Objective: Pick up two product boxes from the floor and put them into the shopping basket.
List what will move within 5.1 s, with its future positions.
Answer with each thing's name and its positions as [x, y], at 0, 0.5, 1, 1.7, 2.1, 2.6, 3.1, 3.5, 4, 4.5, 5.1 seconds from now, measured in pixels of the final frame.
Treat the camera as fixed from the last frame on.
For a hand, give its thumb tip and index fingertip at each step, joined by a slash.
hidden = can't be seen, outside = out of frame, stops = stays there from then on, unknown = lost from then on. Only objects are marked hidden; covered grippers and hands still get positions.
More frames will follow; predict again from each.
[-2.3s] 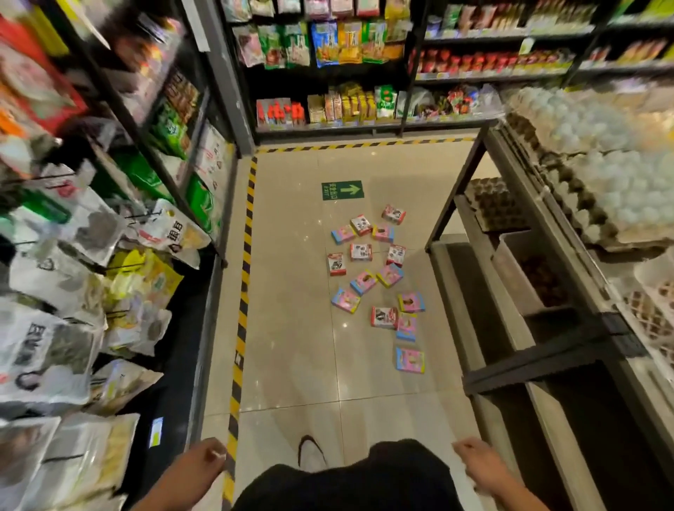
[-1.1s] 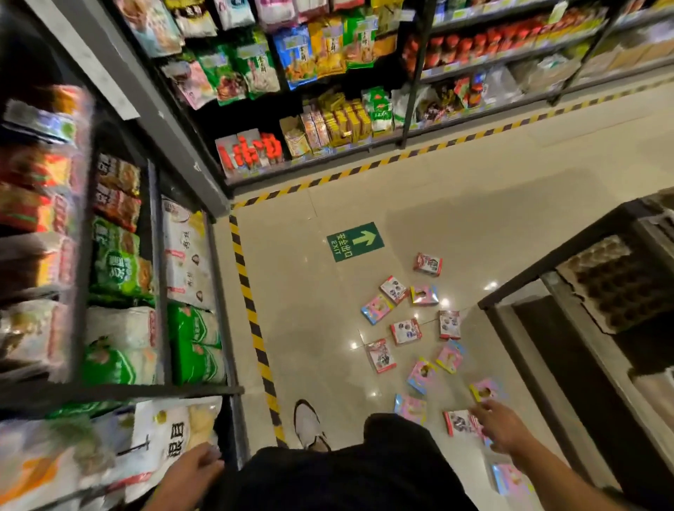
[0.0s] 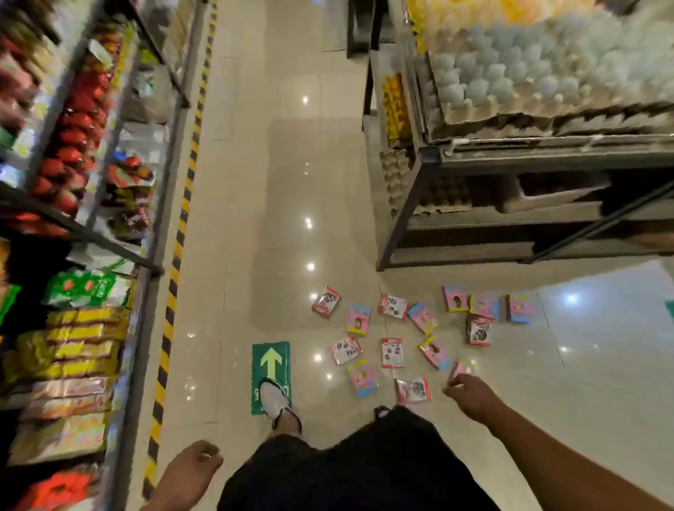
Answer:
red and white toy box: [325, 302] [325, 302] [325, 302] [331, 299] [313, 312] [318, 311] [314, 310] [328, 305] [492, 371] [497, 412] outside
red and white toy box: [345, 350] [345, 350] [345, 350] [349, 344] [347, 341] [341, 345] [357, 387] [378, 478] outside outside outside
left hand: [220, 465]/[217, 465] [209, 322]/[205, 326] [311, 315]/[300, 311] [332, 312]/[319, 295] [312, 324]/[304, 310] [316, 318]/[312, 312] [303, 309]/[305, 314] [320, 305]/[319, 299] [483, 379]/[480, 368] [490, 434]/[470, 408] outside
right hand: [445, 397]/[451, 399] [354, 428]/[365, 428] [343, 356]/[357, 364] [333, 338]/[360, 348] [336, 344]/[358, 352] [330, 355]/[354, 344] [353, 387]/[356, 393] [371, 484]/[375, 497] outside outside outside

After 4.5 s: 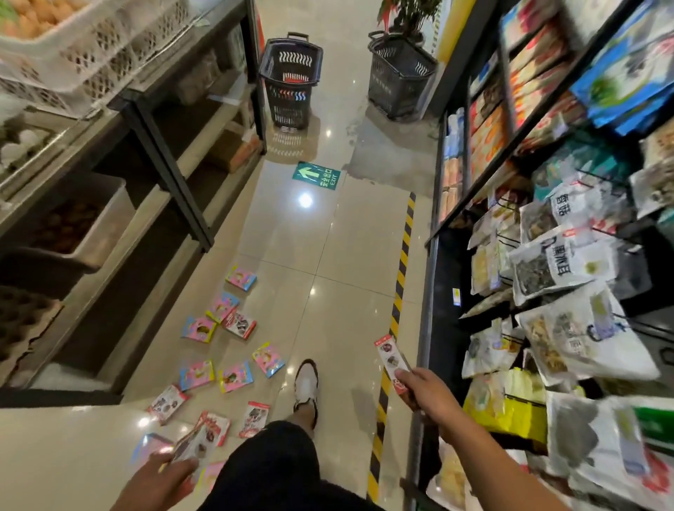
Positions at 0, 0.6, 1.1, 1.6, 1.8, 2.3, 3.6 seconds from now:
red and white toy box: [193, 448] [304, 179] [312, 119] [317, 76] [332, 15] [315, 30] [297, 55]
red and white toy box: [394, 362] [436, 271] [434, 115] [416, 78] [412, 64] outside [300, 51]
left hand: [198, 475]/[181, 472] [308, 178]/[298, 180] unknown
right hand: [397, 372]/[404, 383] [432, 287]/[446, 303] [435, 123]/[442, 130] [418, 81]/[421, 92] [413, 66]/[416, 77] outside [297, 48]/[301, 58]

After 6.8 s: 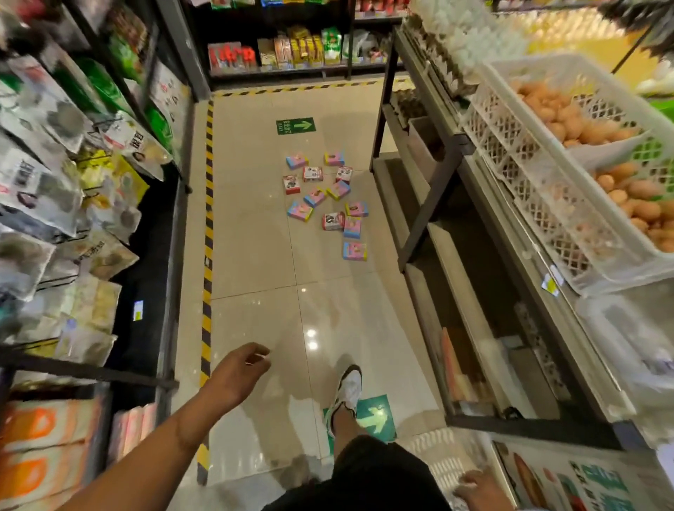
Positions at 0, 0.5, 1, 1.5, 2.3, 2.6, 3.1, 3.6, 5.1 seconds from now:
pink, blue and yellow toy box: [300, 211] [300, 211] [300, 211] [300, 211] [300, 211] [303, 211] [298, 172] [288, 113] [362, 207]
red and white toy box: [333, 221] [333, 221] [333, 221] [333, 221] [333, 221] [332, 220] [340, 190] [338, 152] [300, 335]

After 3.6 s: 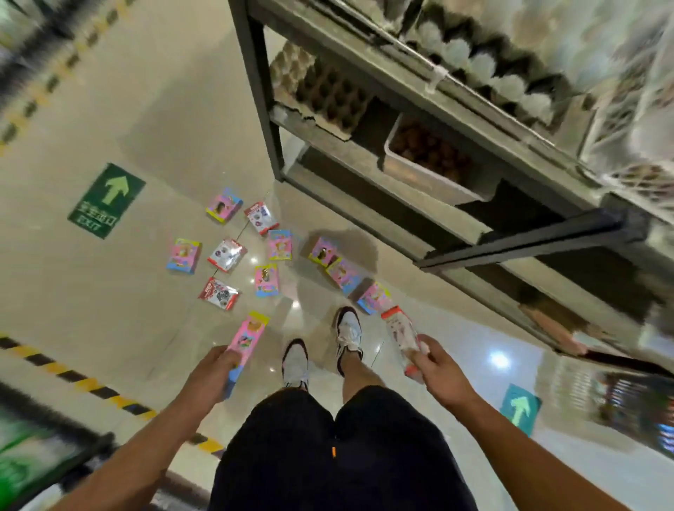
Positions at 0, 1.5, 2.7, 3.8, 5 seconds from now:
pink, blue and yellow toy box: [243, 348] [604, 452] outside outside outside
red and white toy box: [404, 339] outside outside outside outside
left hand: [239, 356]/[241, 361] [594, 464]/[566, 436] outside outside outside
right hand: [410, 353]/[413, 342] outside outside outside outside

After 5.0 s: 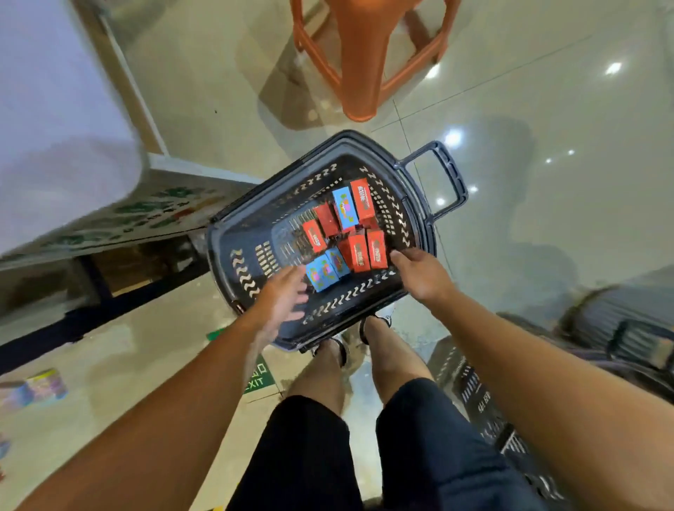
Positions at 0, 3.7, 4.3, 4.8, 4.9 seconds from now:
left hand: [302, 268]/[305, 272] outside outside outside outside
right hand: [392, 249]/[392, 264] outside outside outside outside

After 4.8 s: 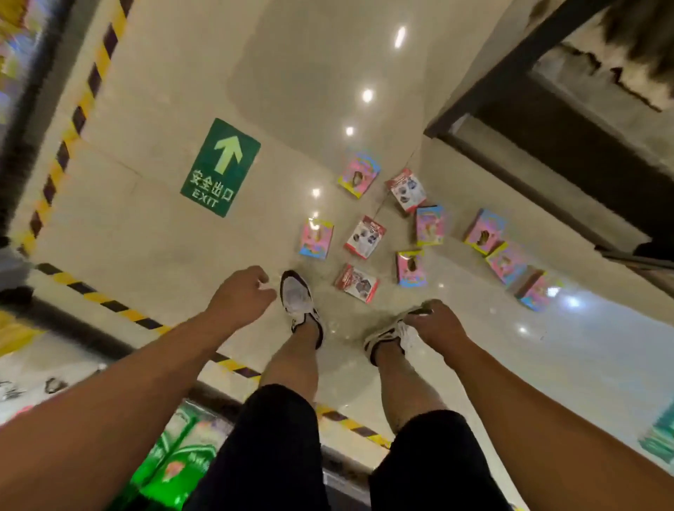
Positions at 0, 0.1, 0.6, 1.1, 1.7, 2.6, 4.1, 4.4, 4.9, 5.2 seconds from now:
pink, blue and yellow toy box: [316, 238] [316, 238] [316, 237] [317, 223] [328, 259] [342, 362] outside outside outside hidden
red and white toy box: [365, 236] [365, 236] [365, 235] [374, 254] [398, 271] outside outside outside outside outside
left hand: [275, 295]/[266, 286] [294, 277]/[282, 267] [330, 259]/[307, 231] [333, 234]/[305, 217] [335, 273]/[328, 255] [330, 436]/[337, 345] outside outside outside unknown
right hand: [401, 321]/[419, 311] [377, 285]/[404, 273] [347, 236]/[386, 241] [354, 257]/[383, 253] [393, 270]/[402, 263] outside outside outside outside outside

